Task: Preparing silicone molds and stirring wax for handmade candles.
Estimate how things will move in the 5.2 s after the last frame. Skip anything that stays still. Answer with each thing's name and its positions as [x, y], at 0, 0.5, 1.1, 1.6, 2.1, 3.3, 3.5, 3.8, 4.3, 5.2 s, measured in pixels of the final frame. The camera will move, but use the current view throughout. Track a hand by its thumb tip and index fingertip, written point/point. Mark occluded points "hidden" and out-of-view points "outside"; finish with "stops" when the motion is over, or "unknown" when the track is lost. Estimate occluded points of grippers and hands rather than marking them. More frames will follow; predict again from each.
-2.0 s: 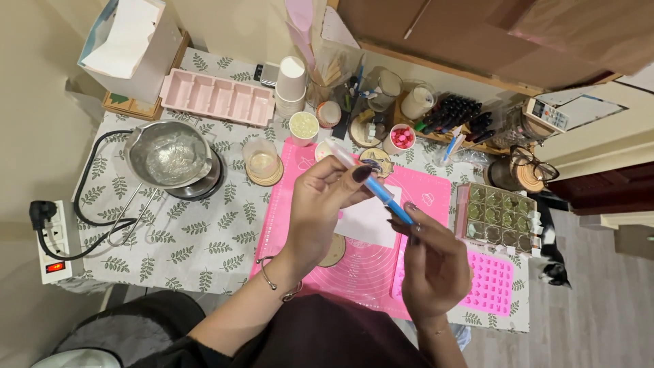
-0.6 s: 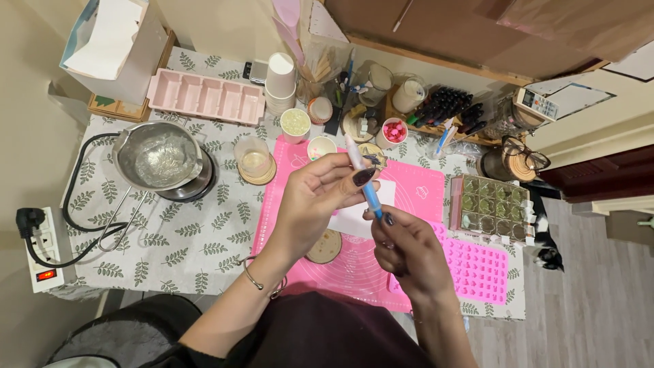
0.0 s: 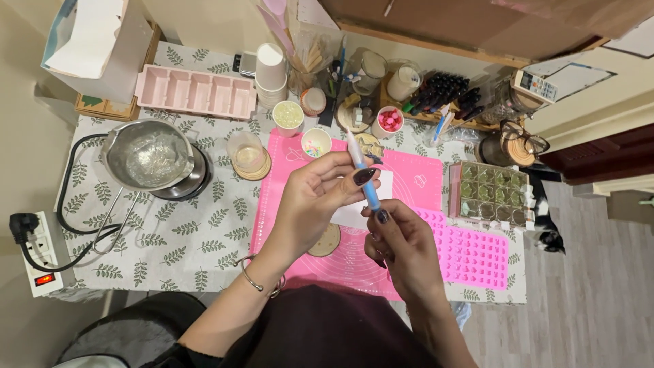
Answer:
blue-handled craft tool: [369, 191] [379, 209] [379, 212] [380, 213] [375, 215] [379, 220] [367, 234] [363, 243] [368, 230] [365, 208]
translucent tool cap: [355, 148] [368, 168] [361, 170] [363, 171] [355, 160] [368, 180] [354, 196] [351, 213] [348, 193] [345, 178]
left hand: [357, 176]/[368, 160] [372, 193]/[380, 181] [371, 199]/[372, 183] [370, 195]/[374, 182] [363, 189]/[368, 169] [369, 201]/[378, 196] [358, 213]/[365, 211] [350, 220]/[355, 219] [351, 206]/[358, 200] [355, 194]/[352, 189]
right hand: [382, 214]/[367, 218] [386, 229]/[373, 229] [383, 232]/[383, 226] [385, 237]/[384, 229] [391, 241]/[374, 242] [390, 244]/[378, 244] [379, 259]/[375, 259] [371, 260]/[365, 262] [383, 245]/[376, 257] [372, 226]/[371, 222]

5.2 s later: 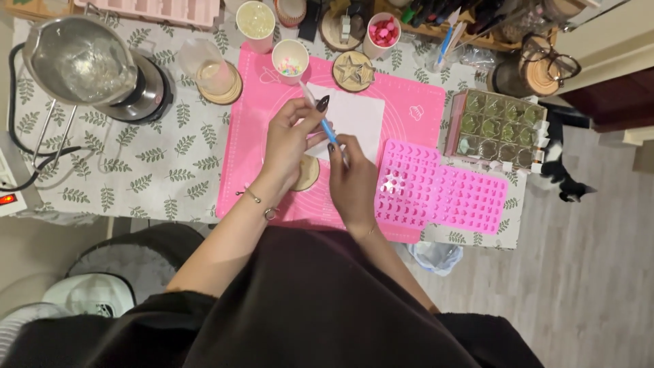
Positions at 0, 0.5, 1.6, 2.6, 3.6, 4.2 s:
translucent tool cap: [309, 95] [324, 91] [321, 89] [321, 87] [320, 91] [299, 72]
left hand: [319, 115]/[318, 109] [331, 107]/[333, 101] [325, 107]/[330, 100] [323, 105]/[336, 104] [335, 105]/[323, 104] [310, 88]/[305, 87]
right hand: [332, 150]/[333, 147] [354, 151]/[343, 160] [343, 148]/[347, 149] [346, 144]/[334, 155] [342, 147]/[345, 143] [348, 162]/[352, 160]

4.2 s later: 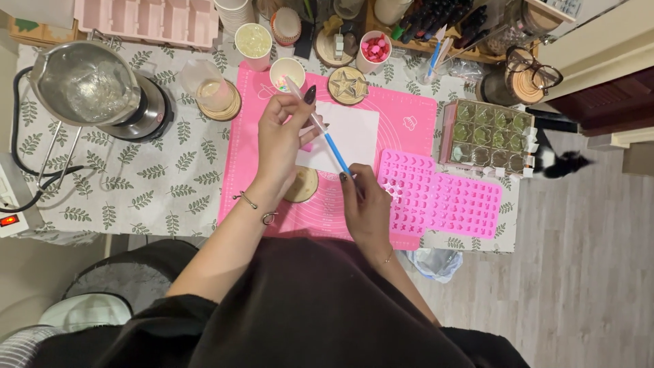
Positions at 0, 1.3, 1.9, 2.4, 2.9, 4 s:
blue-handled craft tool: [334, 149] [340, 131] [314, 91] [316, 91] [327, 93] [313, 94]
translucent tool cap: [295, 91] [273, 154] [277, 164] stops
paper cup of multicolored wax pieces: [287, 75] [287, 75] [288, 61] stops
left hand: [306, 106]/[302, 104] [277, 163]/[263, 156] [306, 93]/[279, 56] [303, 85]/[281, 59] [303, 84]/[282, 57] [304, 86]/[286, 61]
right hand: [346, 176]/[349, 174] [352, 152]/[350, 146] [327, 102]/[320, 112] [330, 102]/[324, 115] [340, 104]/[337, 115] [325, 106]/[319, 111]

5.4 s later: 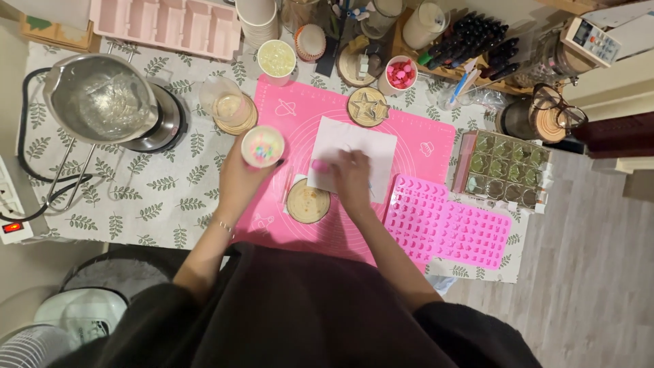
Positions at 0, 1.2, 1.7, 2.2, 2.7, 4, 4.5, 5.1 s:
paper cup of multicolored wax pieces: [263, 147] [235, 163] [236, 162] [219, 170] [223, 167] [224, 166] [233, 162] [235, 162]
left hand: [283, 164]/[259, 133] [252, 179]/[227, 148] [249, 181]/[229, 146] [237, 185]/[212, 156] [241, 182]/[215, 152] [242, 181]/[217, 151] [248, 180]/[224, 147] [249, 179]/[225, 145]
right hand: [334, 166]/[339, 153] [289, 146]/[291, 144] [241, 171]/[240, 166] [301, 151]/[300, 144] [297, 150]/[299, 149] [295, 148]/[297, 148] [246, 165]/[242, 161] [267, 150]/[262, 147]

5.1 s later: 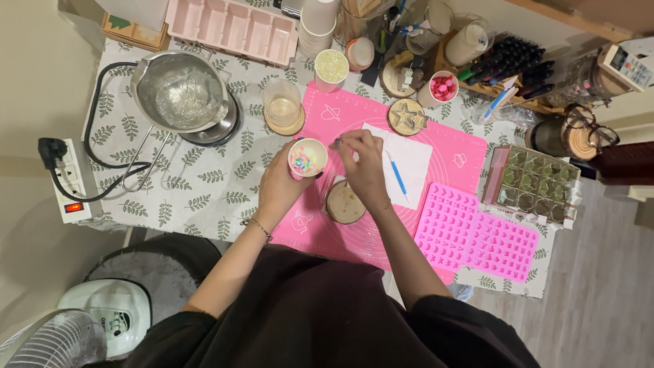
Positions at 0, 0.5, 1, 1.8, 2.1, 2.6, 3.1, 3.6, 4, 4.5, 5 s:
blue-handled craft tool: [398, 177] [398, 177] [398, 177] [391, 147] [376, 140] [366, 163] [376, 160] [378, 159] [386, 147] [383, 162] [400, 154]
paper cup of multicolored wax pieces: [307, 158] [301, 148] [313, 147] [331, 154] [335, 156] [329, 151] [328, 146] [329, 149] stops
left hand: [318, 175]/[299, 141] [322, 161]/[294, 142] [335, 158]/[305, 140] [343, 175]/[320, 136] [341, 176]/[330, 134] [337, 170]/[320, 133] [349, 164]/[320, 135] [353, 168]/[330, 141] [353, 168]/[330, 140] [352, 171]/[334, 133] [354, 170]/[333, 135]
right hand: [339, 149]/[334, 146] [319, 172]/[335, 139] [341, 167]/[354, 134] [400, 154]/[394, 139] [386, 151]/[376, 136] [376, 172]/[365, 163] [384, 170]/[376, 154] [380, 165]/[376, 146] [390, 158]/[384, 140] [392, 167]/[385, 156] [404, 163]/[401, 152]

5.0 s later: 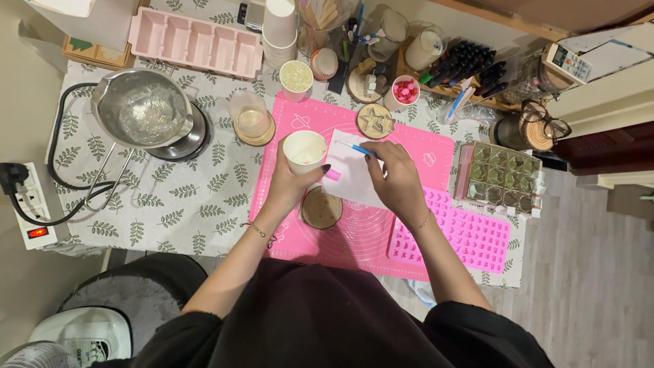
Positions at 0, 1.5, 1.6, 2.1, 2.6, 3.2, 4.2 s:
blue-handled craft tool: [363, 150] [362, 154] [353, 156] [365, 163] [358, 162] stops
paper cup of multicolored wax pieces: [305, 150] [306, 142] [309, 142] [327, 124] [329, 114] stops
pink silicone spatula with wooden handle: hidden hidden hidden [305, 4] [305, 4] [304, 7] [292, 182]
left hand: [323, 170]/[301, 137] [329, 158]/[305, 134] [328, 158]/[307, 134] [340, 133]/[317, 106] [326, 165]/[301, 127] [124, 204]/[63, 167] [133, 186]/[139, 184]
right hand: [369, 159]/[364, 148] [359, 158]/[358, 147] [351, 165]/[349, 153] [367, 167]/[369, 160] [369, 156]/[370, 150] [312, 44]/[323, 30] [263, 154]/[250, 162]

